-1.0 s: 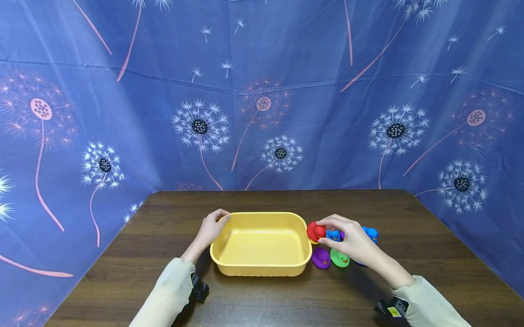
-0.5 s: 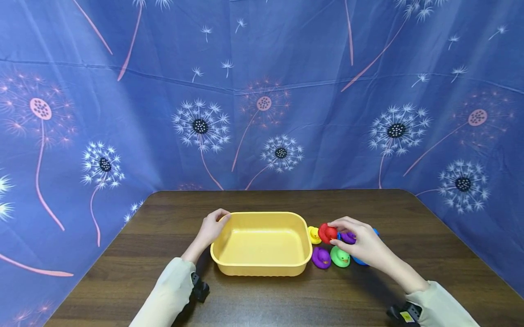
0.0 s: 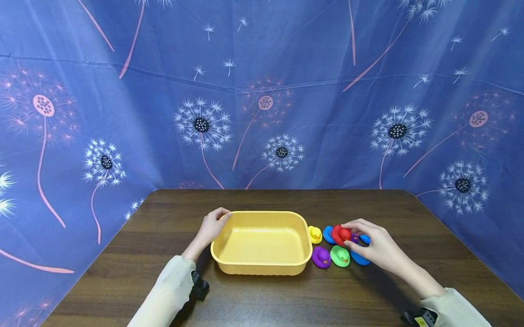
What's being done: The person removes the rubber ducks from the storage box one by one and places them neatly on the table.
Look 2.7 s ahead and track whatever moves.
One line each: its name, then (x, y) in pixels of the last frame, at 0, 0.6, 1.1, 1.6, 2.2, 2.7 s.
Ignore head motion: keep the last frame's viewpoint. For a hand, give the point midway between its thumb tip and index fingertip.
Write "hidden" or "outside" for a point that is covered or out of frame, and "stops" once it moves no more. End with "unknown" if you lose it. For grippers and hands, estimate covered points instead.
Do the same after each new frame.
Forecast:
red rubber duck: (341, 235) (357, 238) (369, 241) (379, 247) (383, 256) (382, 256)
right hand: (350, 238) (366, 241) (379, 243) (390, 250) (394, 257) (391, 257)

